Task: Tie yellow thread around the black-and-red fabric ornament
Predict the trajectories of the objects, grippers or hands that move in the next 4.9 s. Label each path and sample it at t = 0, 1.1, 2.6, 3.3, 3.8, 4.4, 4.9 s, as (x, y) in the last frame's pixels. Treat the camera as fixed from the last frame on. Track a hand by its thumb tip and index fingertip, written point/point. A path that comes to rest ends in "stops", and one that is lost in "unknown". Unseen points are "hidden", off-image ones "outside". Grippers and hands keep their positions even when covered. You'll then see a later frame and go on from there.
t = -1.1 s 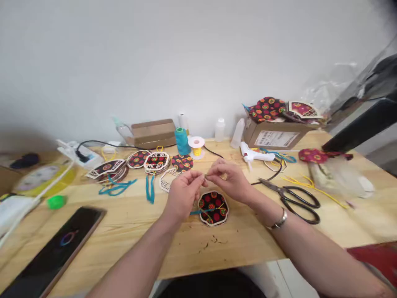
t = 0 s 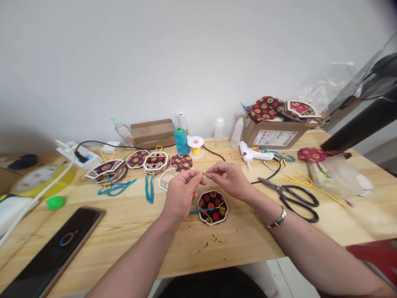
right hand: (208, 175)/(206, 177) (207, 175)/(208, 171) (207, 177)/(209, 180) (210, 168)/(212, 174) (206, 176)/(205, 178) stops

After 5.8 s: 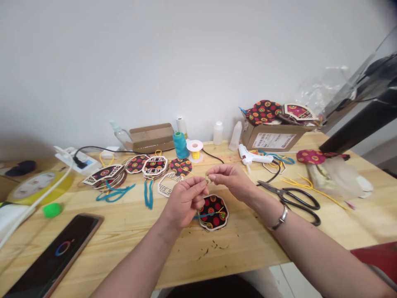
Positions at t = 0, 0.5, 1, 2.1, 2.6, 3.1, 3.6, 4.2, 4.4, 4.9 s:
left hand: (210, 181)/(207, 188) (210, 185)/(209, 191) (206, 185)/(206, 186) (209, 185)/(213, 186) (209, 183)/(210, 181) (205, 181)/(206, 182) (204, 178)/(204, 180) (207, 182)/(208, 184) (208, 181)/(209, 186) (206, 180)/(206, 183)
right hand: (209, 178)/(208, 175) (209, 181)/(209, 180) (206, 182)/(210, 183) (208, 180)/(211, 184) (206, 176)/(210, 182) (207, 174)/(206, 178) (207, 174)/(207, 178) (208, 178)/(209, 181) (209, 177)/(209, 181) (211, 170)/(208, 176)

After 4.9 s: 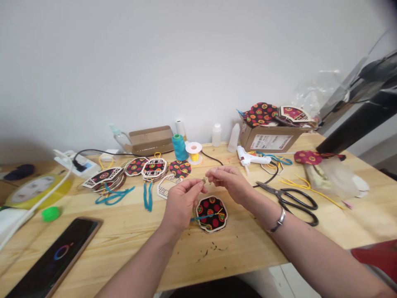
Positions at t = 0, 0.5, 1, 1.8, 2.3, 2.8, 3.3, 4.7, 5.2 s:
right hand: (209, 171)/(207, 178) (206, 180)/(208, 183) (207, 179)/(208, 183) (207, 177)/(208, 182) (204, 178)/(204, 178) (205, 178)/(205, 181) (203, 183)/(201, 189) (205, 187)/(205, 189) (208, 187)/(208, 189)

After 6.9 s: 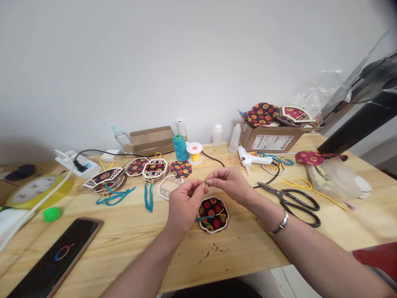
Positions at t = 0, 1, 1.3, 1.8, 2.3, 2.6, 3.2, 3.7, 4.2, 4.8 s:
right hand: (205, 182)/(206, 182) (206, 180)/(207, 184) (205, 180)/(207, 185) (205, 181)/(206, 186) (209, 173)/(210, 181) (205, 180)/(206, 183) (205, 184)/(205, 186) (205, 181)/(205, 185) (207, 181)/(206, 185) (208, 180)/(206, 184)

